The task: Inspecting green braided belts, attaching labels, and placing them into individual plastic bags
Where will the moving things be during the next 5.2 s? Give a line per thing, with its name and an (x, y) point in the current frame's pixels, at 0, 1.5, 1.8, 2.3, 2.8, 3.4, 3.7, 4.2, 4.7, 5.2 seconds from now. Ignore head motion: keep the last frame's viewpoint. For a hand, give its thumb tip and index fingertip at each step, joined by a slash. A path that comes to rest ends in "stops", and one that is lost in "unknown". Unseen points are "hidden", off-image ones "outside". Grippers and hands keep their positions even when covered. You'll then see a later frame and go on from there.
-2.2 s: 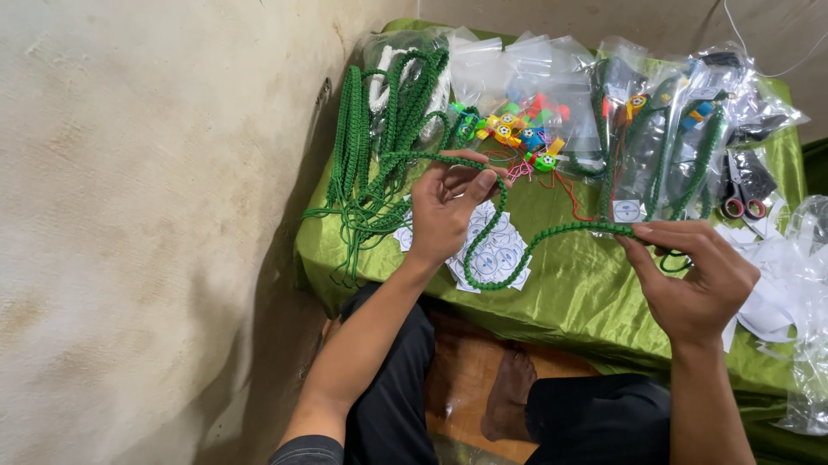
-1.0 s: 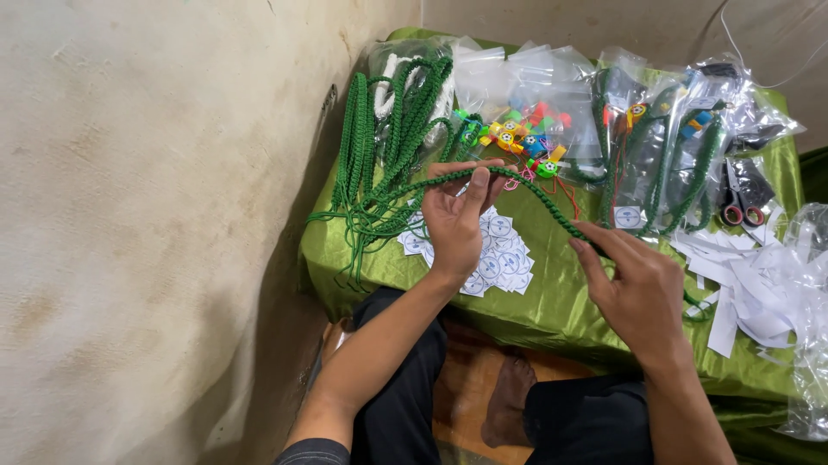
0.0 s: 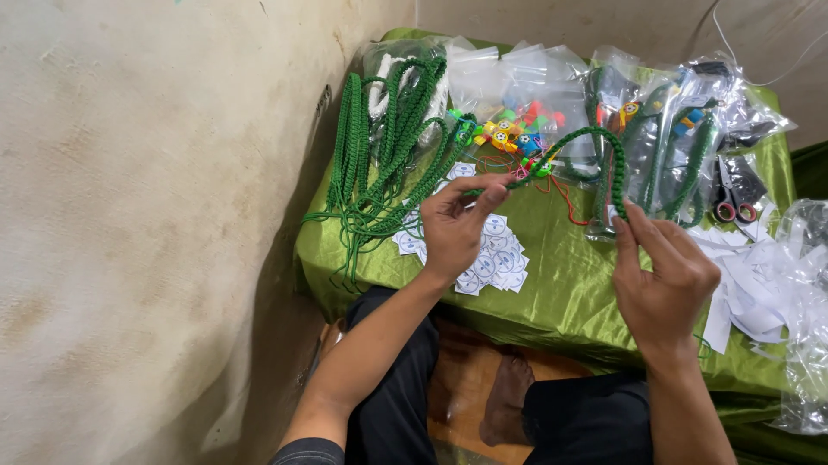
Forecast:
green braided belt: (582, 132) (450, 216) (454, 244) (478, 264) (483, 266) (484, 271) (484, 272) (484, 275) (496, 280) (502, 275)
blue whistle with red string: (528, 143) (528, 143) (528, 143) (528, 143) (528, 143) (534, 168) (555, 239) (566, 229) (555, 228) (557, 223)
green whistle with pink string: (541, 168) (541, 168) (541, 168) (541, 168) (541, 168) (546, 181) (555, 201) stops
left hand: (501, 195)/(502, 182) (378, 158)/(400, 156) (418, 161)/(443, 163) (467, 171)/(491, 175) (472, 175)/(498, 178) (470, 175)/(500, 179) (468, 175)/(498, 181) (483, 177)/(515, 198) (547, 209)/(552, 197) (545, 216)/(550, 205)
right hand: (621, 220)/(629, 201) (598, 270)/(592, 254) (609, 250)/(610, 246) (582, 220)/(581, 219) (651, 192)/(660, 183) (732, 146)/(758, 148) (764, 33)/(803, 12) (801, 47)/(819, 17) (671, 148)/(664, 128) (640, 183)/(655, 162)

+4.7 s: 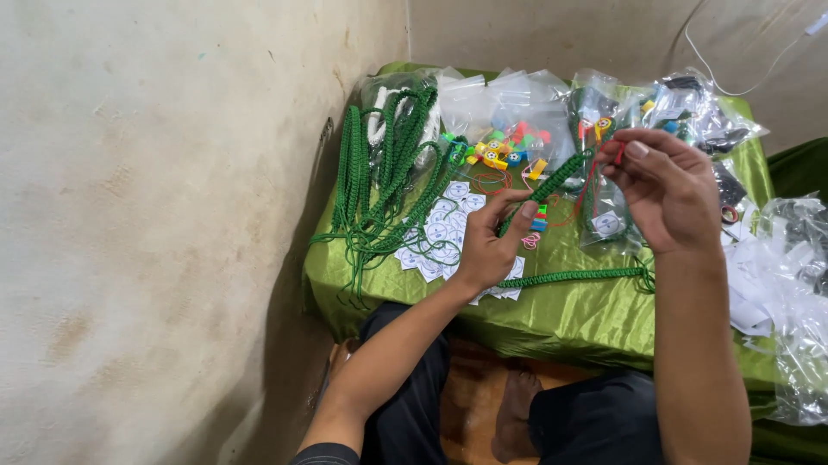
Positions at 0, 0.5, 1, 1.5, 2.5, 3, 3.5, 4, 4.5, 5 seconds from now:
green braided belt: (492, 278) (497, 272) (499, 272) (498, 272) (499, 270) (499, 271) (496, 272) (494, 281) (521, 263) (511, 272)
left hand: (532, 211)/(537, 200) (531, 217)/(535, 208) (534, 219)/(541, 213) (534, 220)/(540, 214) (537, 219)/(541, 210) (537, 220)/(540, 213) (534, 216)/(538, 201) (575, 201)/(580, 184) (576, 205)/(578, 191) (575, 204)/(575, 191)
right hand: (634, 151)/(626, 134) (613, 183)/(623, 164) (600, 195)/(611, 176) (607, 193)/(611, 173) (602, 190)/(598, 169) (613, 201)/(616, 192) (598, 199)/(602, 184) (593, 197)/(625, 174) (594, 208)/(588, 193) (589, 204)/(590, 195)

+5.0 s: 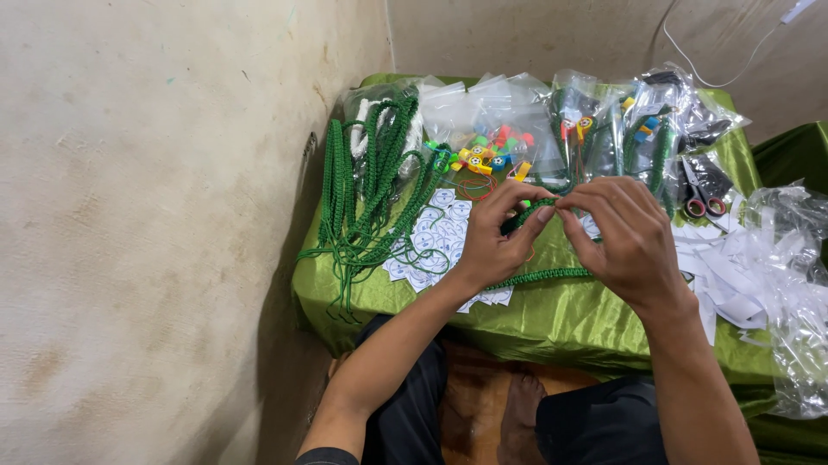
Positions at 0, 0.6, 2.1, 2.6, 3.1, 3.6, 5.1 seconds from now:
green braided belt: (492, 284) (472, 286) (468, 280) (472, 292) (458, 296) (497, 298) (481, 296)
blue whistle with red string: hidden (520, 245) (491, 159) (463, 165) (527, 212) (557, 288) (568, 266)
left hand: (550, 213)/(549, 200) (523, 206)/(532, 190) (505, 175)/(513, 154) (481, 172)/(490, 164) (520, 217)/(523, 199) (561, 279)/(564, 268) (541, 279)/(545, 252)
right hand: (565, 211)/(565, 203) (704, 168)/(719, 158) (773, 173)/(790, 162) (767, 175)/(784, 159) (733, 183)/(773, 170) (818, 122)/outside (569, 284)/(562, 260)

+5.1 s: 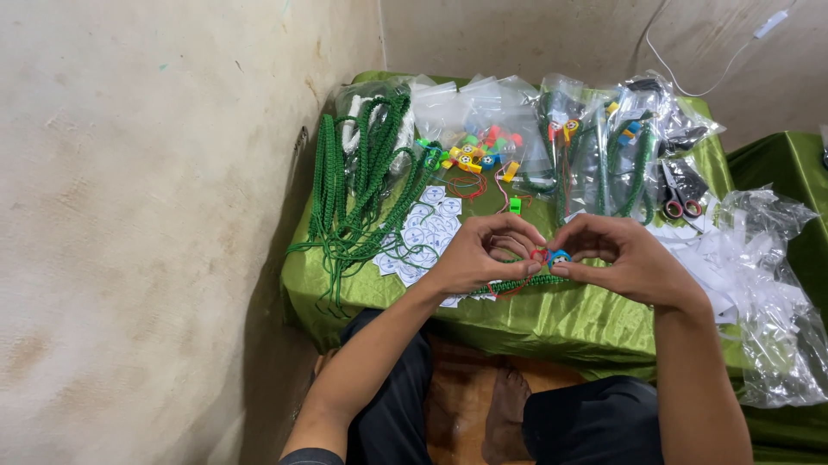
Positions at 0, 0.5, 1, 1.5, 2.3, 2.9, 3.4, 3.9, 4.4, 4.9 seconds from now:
green braided belt: (474, 289) (474, 286) (473, 285) (472, 284) (473, 287) (469, 284) (469, 286) (458, 282) stops
blue whistle with red string: (559, 260) (564, 264) (567, 245) (570, 251) (577, 273) (574, 264) (579, 244) (546, 246) (538, 250) (543, 251)
left hand: (533, 272)/(537, 246) (540, 274)/(544, 250) (538, 267)/(538, 240) (536, 266)/(540, 242) (536, 273)/(540, 249) (529, 258)/(535, 231) (530, 253)/(534, 231) (526, 237)/(521, 230) (529, 241)/(533, 235) (534, 242)/(533, 238)
right hand: (560, 278)/(554, 254) (554, 271)/(558, 258) (556, 258)/(551, 244) (553, 260)/(556, 253) (551, 275)/(553, 268) (542, 251)/(547, 242) (543, 252)/(543, 240) (541, 239)/(540, 235) (545, 236)/(540, 243) (546, 241)/(544, 246)

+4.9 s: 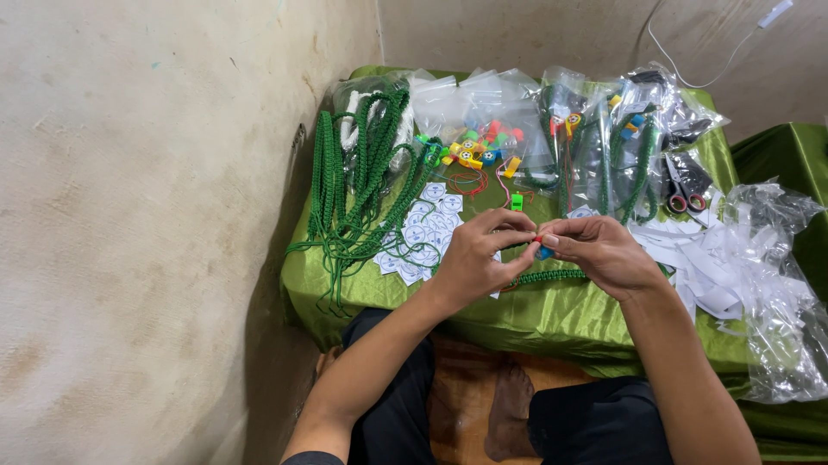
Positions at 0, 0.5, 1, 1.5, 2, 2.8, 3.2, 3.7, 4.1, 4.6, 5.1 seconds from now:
green braided belt: (463, 279) (462, 277) (449, 282) (440, 289) (441, 290) (453, 290) (456, 287) (456, 288) (460, 288) (457, 284) (464, 287)
blue whistle with red string: (545, 251) (544, 269) (548, 267) (548, 263) (546, 261) (577, 240) (583, 235) (575, 234) (587, 230) (582, 232) (550, 238)
left hand: (536, 242)/(535, 237) (533, 240)/(527, 244) (524, 242)/(524, 255) (526, 244)/(524, 237) (519, 234)/(521, 229) (496, 210)/(498, 212) (492, 204)/(494, 209) (488, 198)/(493, 206) (492, 200)/(500, 205) (488, 200)/(494, 204) (506, 216)/(503, 195)
right hand: (548, 240)/(545, 245) (545, 249)/(544, 250) (538, 256)/(534, 253) (540, 246)/(537, 241) (539, 242)/(538, 238) (545, 240)/(545, 230) (549, 233)/(549, 225) (541, 227)/(542, 224) (552, 226)/(554, 222) (551, 226)/(550, 223) (546, 228)/(544, 223)

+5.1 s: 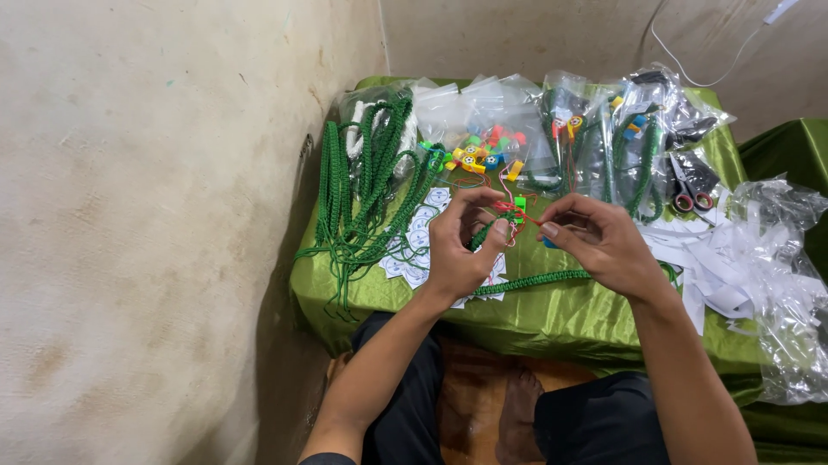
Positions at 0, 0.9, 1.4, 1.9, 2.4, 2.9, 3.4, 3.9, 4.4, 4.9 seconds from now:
green braided belt: (466, 289) (476, 288) (504, 262) (512, 211) (526, 213) (645, 135) (634, 137) (613, 151) (598, 192) (658, 183)
blue whistle with red string: (551, 240) (555, 225) (679, 226) (662, 263) (643, 267) hidden hidden hidden (614, 284) (602, 309)
clear plastic bag: hidden hidden hidden hidden hidden (509, 117) (513, 116) (556, 118) (545, 204) (578, 212)
left hand: (506, 220)/(502, 199) (529, 228)/(521, 190) (509, 268)/(514, 244) (518, 239)/(515, 208) (528, 232)/(526, 206) (499, 183)/(519, 166) (506, 172)/(514, 166) (527, 100)/(537, 101) (542, 155)/(551, 151) (545, 173)/(561, 133)
right hand: (547, 231)/(545, 225) (568, 193)/(559, 186) (694, 184)/(689, 173) (658, 227)/(646, 225) (534, 247)/(558, 166) (618, 167)/(628, 151) (612, 168)/(620, 151) (575, 177)/(602, 170) (554, 243)/(551, 214) (578, 220)/(578, 208)

